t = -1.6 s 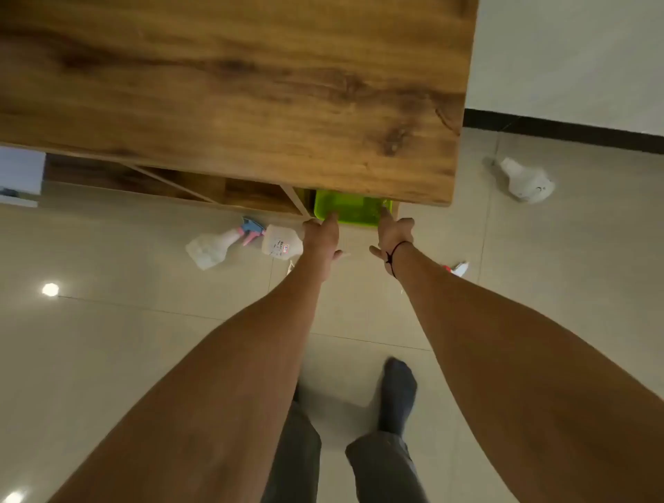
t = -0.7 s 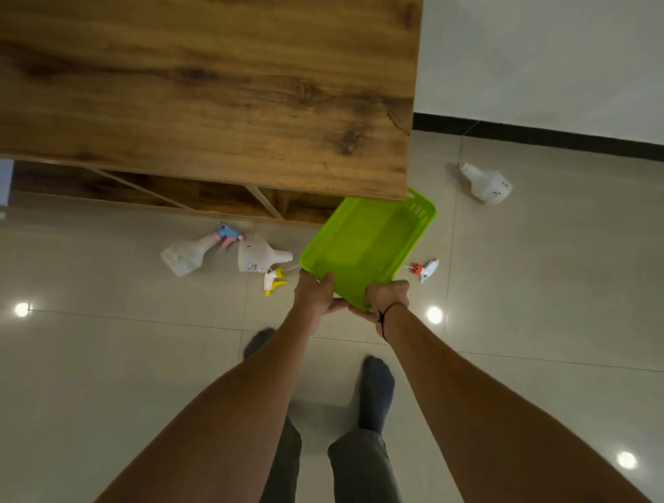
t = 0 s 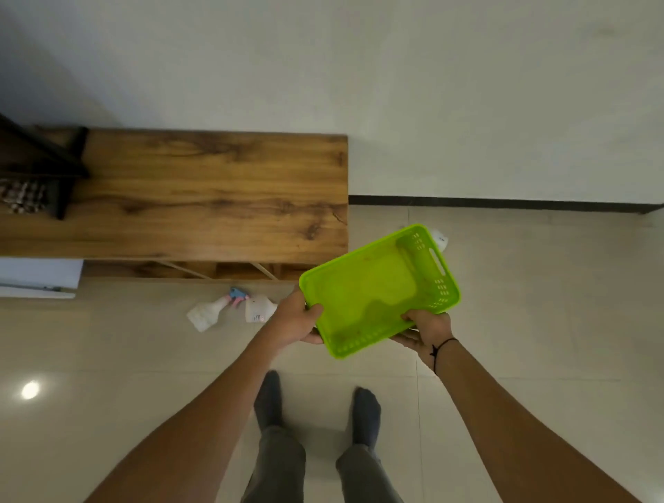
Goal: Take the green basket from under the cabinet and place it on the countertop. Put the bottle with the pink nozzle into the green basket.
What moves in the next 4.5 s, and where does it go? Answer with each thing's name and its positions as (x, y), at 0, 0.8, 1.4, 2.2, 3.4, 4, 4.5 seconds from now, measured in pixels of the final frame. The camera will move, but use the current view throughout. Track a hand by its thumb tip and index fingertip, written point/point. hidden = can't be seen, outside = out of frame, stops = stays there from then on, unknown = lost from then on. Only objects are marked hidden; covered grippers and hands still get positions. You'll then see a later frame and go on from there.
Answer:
green plastic basket: (380, 289) (286, 198) (275, 187) stops
spray bottle with pink and blue nozzle: (211, 311) (211, 311) (211, 311) (211, 311) (204, 331) (167, 339) (164, 248)
left hand: (319, 305)/(317, 284) (222, 211)/(224, 214) (202, 196)/(209, 205) (162, 305)/(162, 306) (210, 350)/(189, 335) (192, 358)/(152, 351) (190, 276)/(137, 249)
right hand: (404, 321)/(406, 311) (332, 221)/(340, 208) (309, 191)/(323, 200) (219, 294)/(224, 290) (195, 334)/(206, 333) (167, 346)/(172, 327) (159, 256)/(164, 231)

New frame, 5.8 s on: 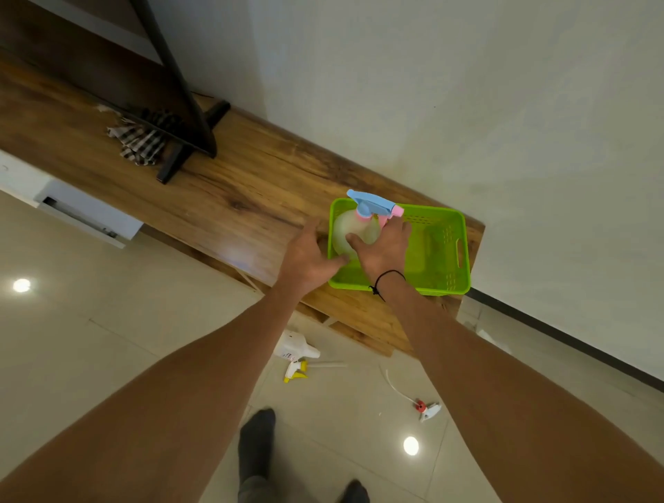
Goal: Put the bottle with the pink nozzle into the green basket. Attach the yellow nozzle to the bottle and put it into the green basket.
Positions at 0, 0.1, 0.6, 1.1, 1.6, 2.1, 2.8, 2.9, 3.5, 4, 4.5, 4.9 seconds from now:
translucent white bottle with red-marked label: (296, 346) (296, 346) (296, 346) (296, 346) (296, 346) (305, 338) (280, 352) (279, 360) (274, 385) (325, 342) (338, 328) (347, 329)
yellow and white spray nozzle: (297, 370) (297, 370) (297, 370) (297, 370) (297, 370) (290, 373) (302, 373) (303, 375) (322, 387) (451, 304) (514, 252) (459, 258)
left hand: (348, 258)/(330, 225) (339, 262)/(324, 233) (314, 313)/(310, 299) (291, 358)/(286, 349) (283, 363)/(288, 336) (286, 349)/(301, 321) (276, 383)/(269, 334) (276, 388)/(265, 337) (279, 432)/(258, 367) (332, 395)/(305, 323) (343, 373)/(319, 306) (350, 374)/(328, 307)
right hand: (347, 238)/(381, 220) (346, 243)/(384, 224) (341, 295)/(356, 287) (312, 357)/(315, 346) (300, 365)/(297, 352) (302, 383)/(290, 353) (320, 384)/(305, 353) (322, 385)/(306, 356) (325, 402)/(322, 368) (423, 309)/(453, 280) (501, 245)/(531, 225) (442, 257)/(466, 237)

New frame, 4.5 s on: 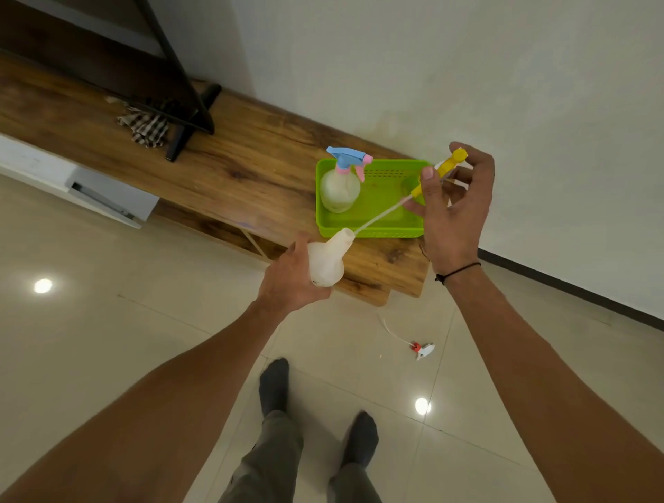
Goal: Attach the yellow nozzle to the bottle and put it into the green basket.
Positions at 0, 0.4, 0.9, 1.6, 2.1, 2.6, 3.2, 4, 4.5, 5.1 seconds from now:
translucent white bottle with red-marked label: (328, 260) (334, 260) (348, 259) (349, 272) (344, 285) (342, 296) (356, 290) (350, 270) (358, 259) (361, 250)
yellow and white spray nozzle: (441, 171) (405, 183) (392, 213) (386, 230) (380, 234) (381, 234) (398, 222) (427, 215) (428, 213) (433, 213)
left hand: (333, 294)/(311, 244) (340, 294)/(318, 245) (357, 290)/(333, 238) (357, 306)/(346, 249) (332, 321)/(351, 265) (314, 321)/(358, 295) (340, 318)/(374, 301) (332, 258)/(371, 268) (335, 251)/(351, 262) (369, 286)/(340, 240)
right hand: (431, 166)/(455, 152) (393, 183)/(412, 167) (370, 217)/(387, 204) (370, 245)/(369, 228) (371, 252)/(359, 236) (370, 251)/(355, 235) (378, 241)/(366, 221) (400, 231)/(389, 212) (398, 224)/(394, 208) (402, 220)/(404, 206)

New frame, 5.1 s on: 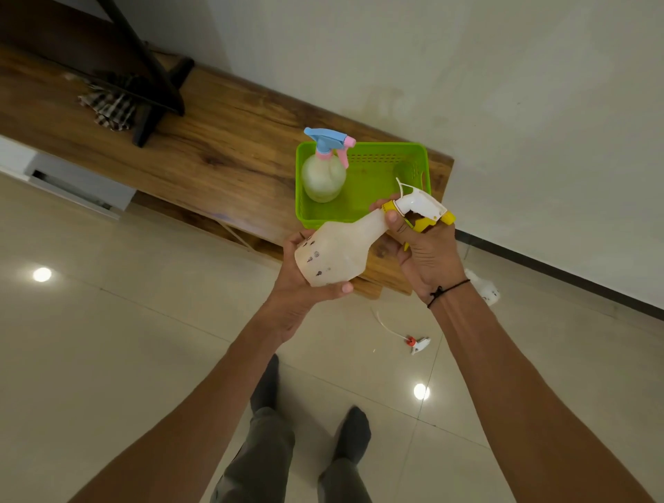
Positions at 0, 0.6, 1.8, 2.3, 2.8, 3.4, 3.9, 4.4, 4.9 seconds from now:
translucent white bottle with red-marked label: (336, 251) (329, 245) (322, 248) (324, 251) (327, 245) (328, 234) (326, 235) (335, 233) (341, 237)
yellow and white spray nozzle: (420, 207) (419, 198) (412, 197) (406, 204) (414, 204) (417, 205) (417, 211) (425, 209) (423, 198)
left hand: (350, 289)/(319, 236) (323, 250)/(329, 236) (321, 262)/(326, 244) (314, 256)/(330, 251) (306, 237)/(311, 220) (297, 228)/(314, 225) (290, 216)/(314, 219) (338, 262)/(319, 209) (311, 224)/(328, 228)
right hand: (386, 215)/(390, 197) (391, 207)/(386, 189) (381, 209)/(380, 190) (373, 218)/(373, 197) (377, 214)/(388, 194) (379, 214)/(392, 199) (381, 218)/(391, 201) (388, 213)/(400, 197) (385, 207)/(400, 188)

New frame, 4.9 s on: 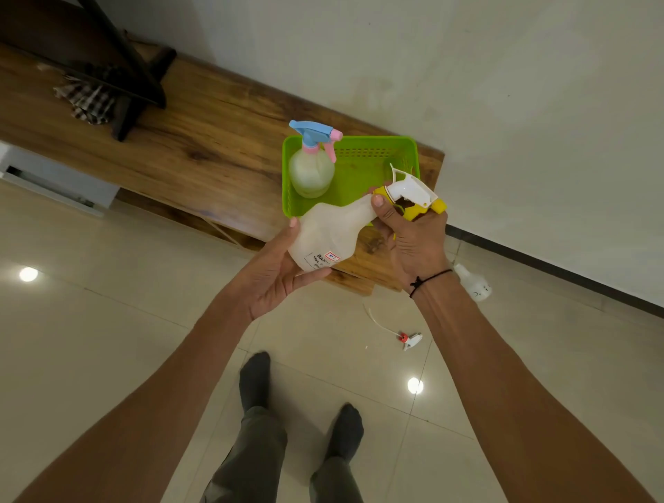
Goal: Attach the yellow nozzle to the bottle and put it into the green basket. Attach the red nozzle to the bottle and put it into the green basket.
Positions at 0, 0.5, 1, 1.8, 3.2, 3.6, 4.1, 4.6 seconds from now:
translucent white bottle with red-marked label: (328, 234) (327, 226) (341, 225) (335, 224) (355, 173) stops
yellow and white spray nozzle: (411, 194) (420, 197) (431, 189) (426, 194) (376, 142) (371, 152) stops
left hand: (297, 221)/(315, 225) (336, 258)/(307, 205) (319, 220)/(326, 218) (306, 206)/(336, 218) (357, 194)/(359, 189) (369, 200)/(368, 190) (443, 259)/(444, 254) (450, 308)/(451, 304)
right hand: (373, 203)/(388, 183) (381, 200)/(396, 188) (393, 197)/(405, 179) (389, 202)/(397, 184) (360, 153)/(373, 147) (377, 173)/(406, 148) (471, 243)/(474, 220) (465, 292)/(464, 278)

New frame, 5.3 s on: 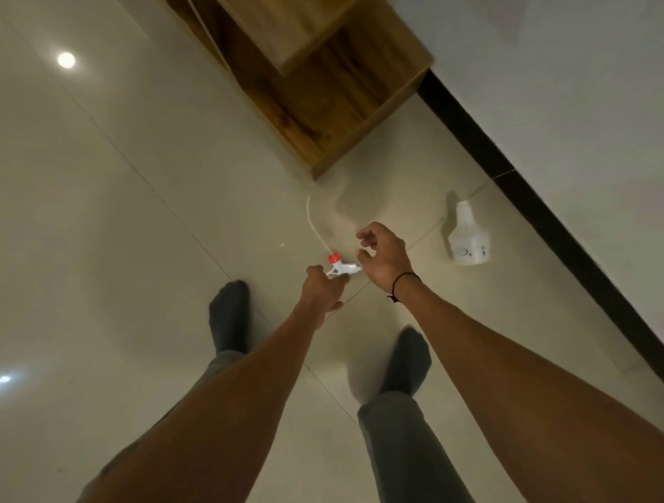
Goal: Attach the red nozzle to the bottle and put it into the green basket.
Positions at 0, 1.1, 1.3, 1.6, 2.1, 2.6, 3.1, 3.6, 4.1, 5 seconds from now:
red and white spray nozzle: (341, 267) (390, 230) (393, 198) (398, 173) (370, 156) (397, 116) (454, 119) outside outside outside
translucent white bottle with dark print: (469, 238) (469, 238) (471, 217) (472, 225) (482, 243) (549, 215) (548, 206) (601, 167) (581, 129) (436, 56)
left hand: (348, 274)/(323, 267) (381, 230)/(385, 212) (390, 201)/(390, 186) (406, 178)/(401, 172) (378, 154)/(388, 168) (405, 103)/(412, 135) (470, 103)/(468, 142) outside/(403, 14) outside outside
right hand: (362, 253)/(360, 239) (404, 226)/(393, 225) (456, 217)/(465, 219) (454, 237)/(486, 220) (478, 269)/(500, 228) (566, 256)/(594, 182) (573, 251)/(619, 148) (617, 219)/outside (604, 187)/outside (441, 113)/outside

